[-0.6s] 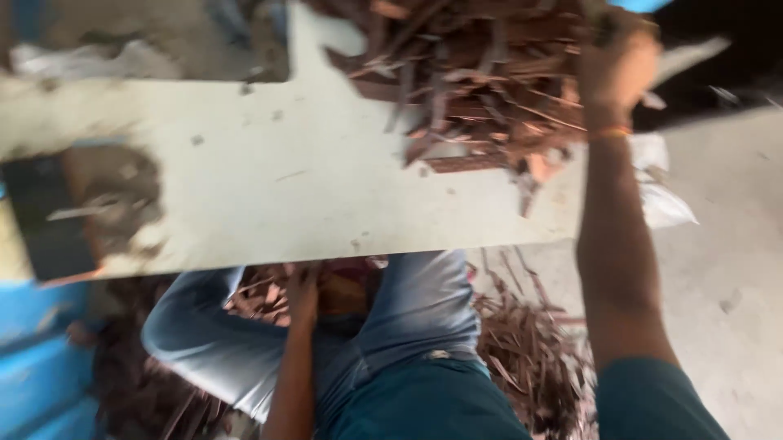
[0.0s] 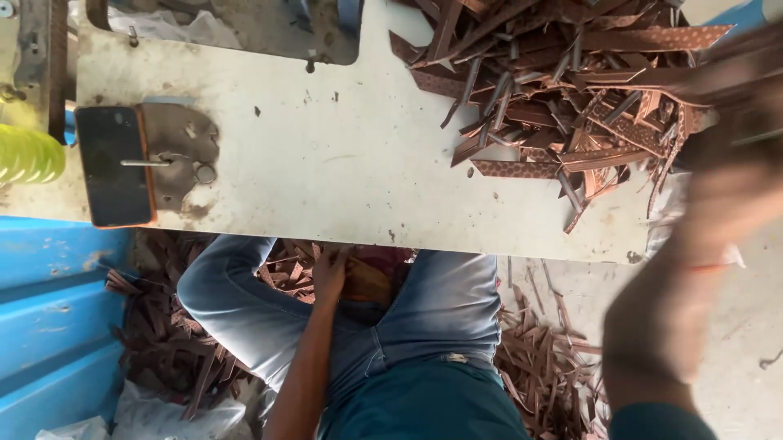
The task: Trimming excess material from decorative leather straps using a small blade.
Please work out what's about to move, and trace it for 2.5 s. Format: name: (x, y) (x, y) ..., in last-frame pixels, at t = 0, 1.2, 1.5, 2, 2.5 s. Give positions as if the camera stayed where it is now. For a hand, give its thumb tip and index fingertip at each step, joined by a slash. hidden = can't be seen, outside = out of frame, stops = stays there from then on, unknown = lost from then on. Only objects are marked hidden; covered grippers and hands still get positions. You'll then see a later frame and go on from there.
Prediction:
brown V-shaped leather strap: hidden (352, 169) (361, 169) (363, 184) (363, 182)
small dark trimming snips: hidden (404, 155) (379, 205) (393, 217) (376, 209)
left hand: (346, 248)/(345, 247) (369, 194)/(349, 183) (370, 202)/(354, 188) (355, 203)/(355, 200) (357, 203)/(353, 202)

